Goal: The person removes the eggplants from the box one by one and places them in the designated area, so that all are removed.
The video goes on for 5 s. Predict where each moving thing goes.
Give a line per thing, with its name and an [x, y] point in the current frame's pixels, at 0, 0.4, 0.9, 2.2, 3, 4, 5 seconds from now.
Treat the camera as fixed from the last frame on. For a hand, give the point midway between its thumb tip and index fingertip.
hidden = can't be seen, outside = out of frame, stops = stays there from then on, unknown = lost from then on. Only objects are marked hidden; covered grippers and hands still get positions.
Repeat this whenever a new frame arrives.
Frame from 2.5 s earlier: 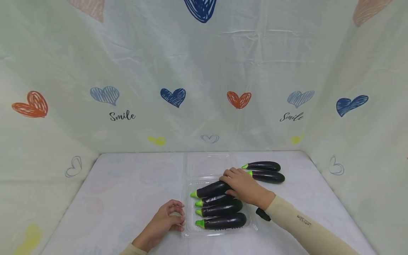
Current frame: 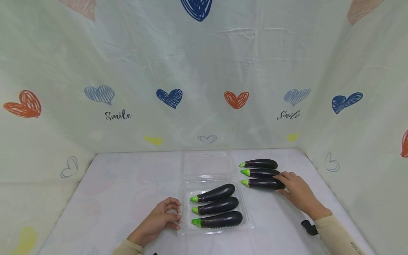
right hand: [276, 186] [276, 186] [276, 187] [233, 200] [220, 202] [225, 195] [222, 194]

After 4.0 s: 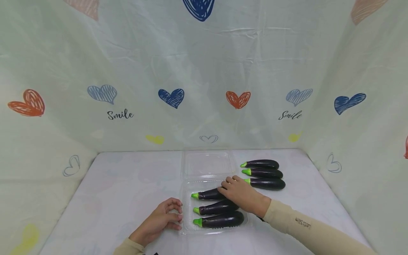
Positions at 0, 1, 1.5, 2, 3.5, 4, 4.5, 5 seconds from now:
dark purple eggplant: [213, 194] [213, 197] [212, 197] [222, 188] [266, 189] stops
right hand: [226, 195] [223, 194] [222, 193] [234, 185] [277, 194] stops

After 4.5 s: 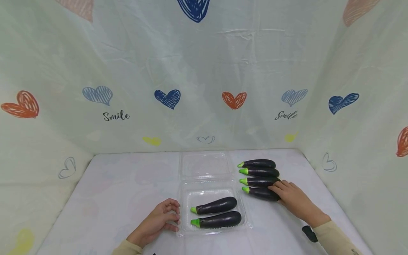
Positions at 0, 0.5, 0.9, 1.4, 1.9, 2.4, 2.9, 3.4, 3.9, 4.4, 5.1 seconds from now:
dark purple eggplant: [216, 206] [216, 206] [216, 206] [216, 206] [216, 206] [216, 206] [215, 207] [215, 206] [215, 204] [230, 191] [260, 193]
right hand: [274, 197] [274, 196] [275, 196] [262, 193] [241, 194] [225, 202] [220, 206] [220, 207] [221, 204] [238, 193] [268, 197]

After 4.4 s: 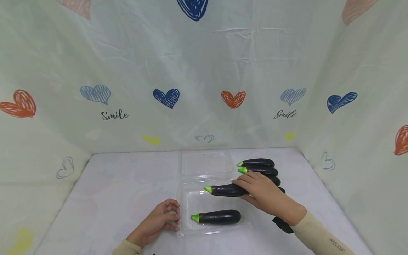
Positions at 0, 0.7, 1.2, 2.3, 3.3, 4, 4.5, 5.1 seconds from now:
dark purple eggplant: [229, 190] [259, 192] [264, 198] [265, 202] [263, 199] [265, 203] stops
right hand: [237, 192] [267, 196] [274, 203] [273, 206] [270, 204] [255, 200] [229, 209] [219, 218]

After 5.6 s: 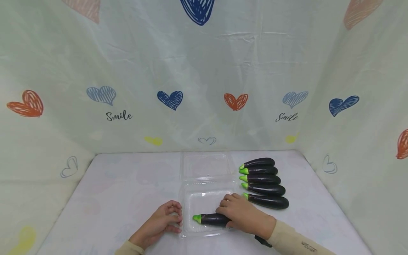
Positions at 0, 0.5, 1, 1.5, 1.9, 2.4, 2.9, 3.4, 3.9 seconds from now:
dark purple eggplant: [218, 220] [216, 216] [223, 205] [250, 198] [264, 199] [267, 204] [271, 207] [271, 212] [269, 216]
right hand: [221, 224] [219, 220] [229, 208] [255, 201] [269, 204] [274, 211] [277, 214] [277, 218] [276, 221]

